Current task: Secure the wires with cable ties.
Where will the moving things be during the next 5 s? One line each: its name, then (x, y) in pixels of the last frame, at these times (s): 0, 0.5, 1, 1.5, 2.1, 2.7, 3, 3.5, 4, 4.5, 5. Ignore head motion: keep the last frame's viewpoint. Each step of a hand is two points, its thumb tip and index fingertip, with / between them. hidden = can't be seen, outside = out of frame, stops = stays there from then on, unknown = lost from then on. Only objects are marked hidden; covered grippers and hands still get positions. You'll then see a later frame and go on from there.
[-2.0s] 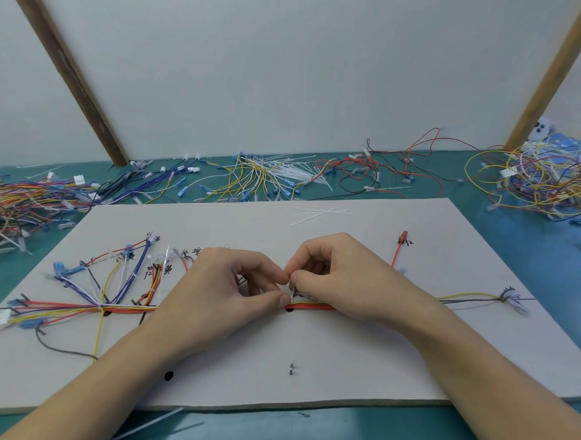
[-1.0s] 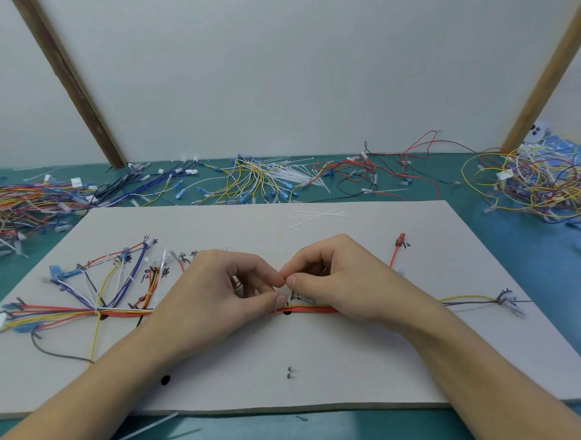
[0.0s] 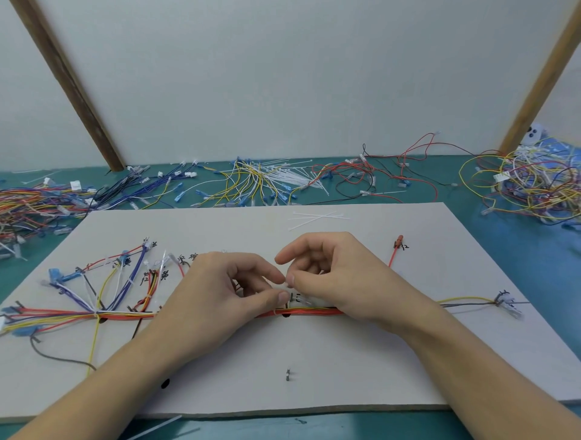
left hand: (288, 293)/(283, 286) (284, 291)/(277, 297) (288, 289)/(285, 298) (283, 285)/(284, 293) (282, 289)/(285, 298) (283, 294)/(286, 301) (283, 296)/(285, 303) (283, 301)/(282, 305) (284, 306)/(279, 312) (283, 308)/(275, 313) (284, 311)/(274, 318)
right hand: (291, 276)/(278, 264) (293, 275)/(279, 260) (290, 272)/(278, 265) (285, 274)/(287, 282) (285, 266)/(287, 275) (284, 267)/(285, 275) (281, 270)/(286, 279) (281, 273)/(282, 279) (280, 271)/(277, 274) (279, 276)/(282, 288) (282, 276)/(282, 287)

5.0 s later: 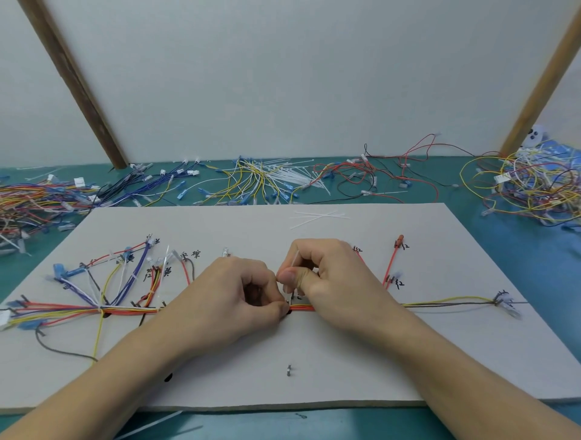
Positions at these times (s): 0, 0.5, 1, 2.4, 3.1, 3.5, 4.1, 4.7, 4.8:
white cable tie: (310, 220) (310, 220) (305, 221) (350, 164) (450, 153) (431, 168) (400, 191) (374, 256) (371, 259)
left hand: (285, 308)/(276, 314) (283, 306)/(275, 313) (284, 300)/(281, 301) (285, 296)/(282, 292) (303, 285)/(315, 240) unknown
right hand: (283, 274)/(284, 284) (281, 270)/(282, 282) (318, 213)/(309, 214) (358, 161)/(353, 169) (451, 144)/(445, 153) unknown

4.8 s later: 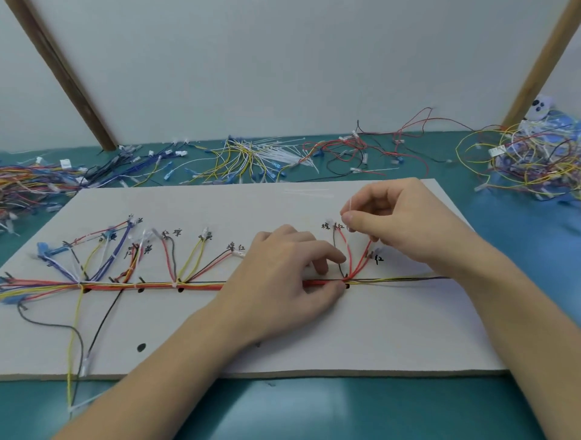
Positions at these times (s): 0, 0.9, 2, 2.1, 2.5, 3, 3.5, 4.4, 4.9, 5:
white cable tie: (349, 234) (343, 226) (352, 227) (355, 228) (341, 249) (339, 265) (342, 266) (338, 264) (338, 267) (338, 261)
left hand: (348, 280)/(347, 260) (335, 253)/(335, 259) (323, 258)/(328, 253) (330, 269)/(327, 262) (322, 277)/(322, 272) (325, 279)/(337, 282) (365, 307)/(353, 286) (336, 243)/(327, 263) (339, 242)/(329, 262) (346, 255)/(332, 262)
right hand: (345, 218)/(345, 219) (351, 204)/(341, 209) (358, 210)/(350, 201) (360, 209)/(352, 201) (343, 227)/(336, 224) (339, 245)/(334, 246) (339, 248)/(336, 250) (337, 256)/(330, 253) (338, 263)/(336, 258) (337, 267)/(337, 259)

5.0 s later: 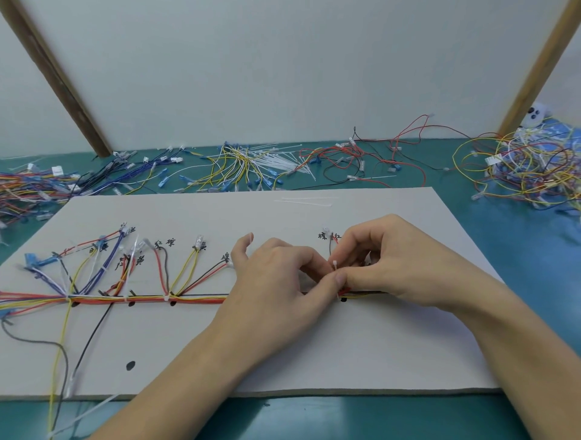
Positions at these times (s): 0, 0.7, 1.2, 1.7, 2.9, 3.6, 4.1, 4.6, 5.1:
left hand: (344, 269)/(329, 275) (343, 278)/(327, 271) (340, 280)/(342, 271) (341, 278)/(343, 270) (344, 281)/(346, 270) (342, 278)/(343, 272) (342, 278)/(345, 272) (342, 278)/(347, 272) (340, 277)/(340, 273)
right hand: (334, 280)/(335, 272) (338, 272)/(337, 263) (341, 268)/(338, 265) stops

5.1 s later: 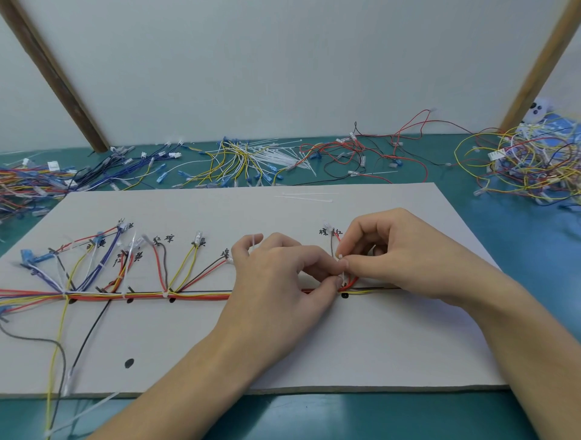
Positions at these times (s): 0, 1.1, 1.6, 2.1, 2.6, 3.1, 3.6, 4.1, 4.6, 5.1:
left hand: (343, 273)/(342, 269) (350, 268)/(334, 272) (339, 257)/(336, 249) (341, 281)/(338, 279) (341, 279)/(341, 273) (339, 276)/(346, 271) (339, 270)/(339, 275) (332, 271)/(332, 272) (336, 276)/(338, 277) (329, 281)/(347, 274)
right hand: (343, 264)/(343, 261) (339, 262)/(328, 252) (342, 268)/(341, 271) (345, 268)/(337, 267) (344, 270)/(334, 263) (342, 272)/(335, 263) (342, 271)/(340, 265) (343, 271)/(335, 260) stops

